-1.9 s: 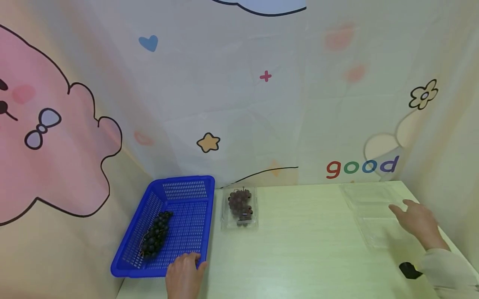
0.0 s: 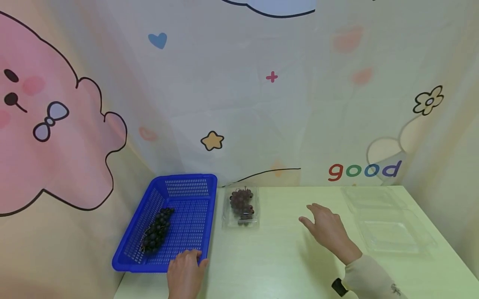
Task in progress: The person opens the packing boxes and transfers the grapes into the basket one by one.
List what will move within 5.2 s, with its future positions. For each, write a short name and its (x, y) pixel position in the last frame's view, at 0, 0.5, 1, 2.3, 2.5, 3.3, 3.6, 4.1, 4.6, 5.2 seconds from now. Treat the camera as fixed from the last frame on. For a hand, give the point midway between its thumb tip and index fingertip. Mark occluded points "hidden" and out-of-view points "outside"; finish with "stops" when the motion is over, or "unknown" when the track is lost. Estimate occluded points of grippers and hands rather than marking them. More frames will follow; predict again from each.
clear plastic box of red grapes: (241, 208) (241, 208) (241, 208) (241, 208) (241, 208) (241, 207) (243, 209) (246, 211) (249, 215) (254, 220)
right hand: (302, 209) (286, 212) (277, 213) (260, 209) (258, 212) (262, 212) (263, 215) (265, 219) (268, 221) (278, 230)

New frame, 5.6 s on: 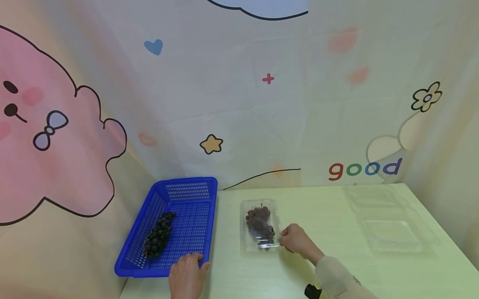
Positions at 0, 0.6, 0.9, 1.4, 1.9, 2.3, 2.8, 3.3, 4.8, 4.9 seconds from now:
clear plastic box of red grapes: (260, 226) (266, 231) (270, 234) (276, 239) stops
left hand: (211, 254) (212, 255) (211, 255) (212, 255) (212, 255) (211, 254) (226, 247) (245, 248) (263, 251) (262, 251)
right hand: (284, 236) (290, 242) (294, 246) (299, 253) stops

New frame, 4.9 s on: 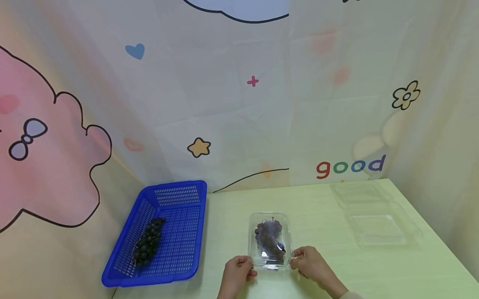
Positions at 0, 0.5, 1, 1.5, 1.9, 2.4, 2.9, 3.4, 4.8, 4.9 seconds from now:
left hand: (254, 252) (253, 250) (251, 246) (250, 243) (248, 243) (248, 242) (247, 240) (246, 240) (244, 235) (244, 235)
right hand: (289, 255) (288, 258) (285, 260) (283, 263) (287, 256) (301, 231) (303, 219) (298, 221) (298, 239) (299, 241)

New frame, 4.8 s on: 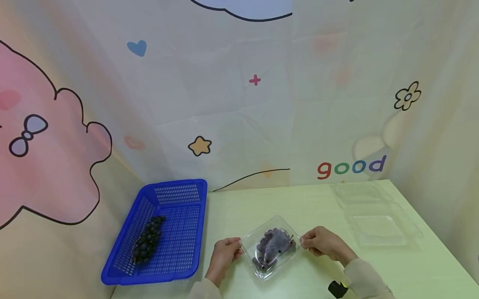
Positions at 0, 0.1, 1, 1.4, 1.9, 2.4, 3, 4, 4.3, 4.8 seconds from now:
left hand: (244, 235) (244, 234) (242, 232) (243, 242) (245, 252) stops
right hand: (299, 238) (299, 241) (300, 249) (299, 253) (297, 258) (296, 261) (296, 261) (298, 255) (298, 252) (289, 247)

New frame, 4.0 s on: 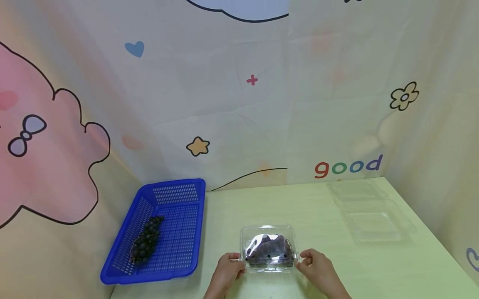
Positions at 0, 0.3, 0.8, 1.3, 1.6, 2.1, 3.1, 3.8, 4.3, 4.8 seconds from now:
right hand: (295, 253) (295, 249) (286, 244) (274, 245) (265, 248) (251, 249) (245, 257) stops

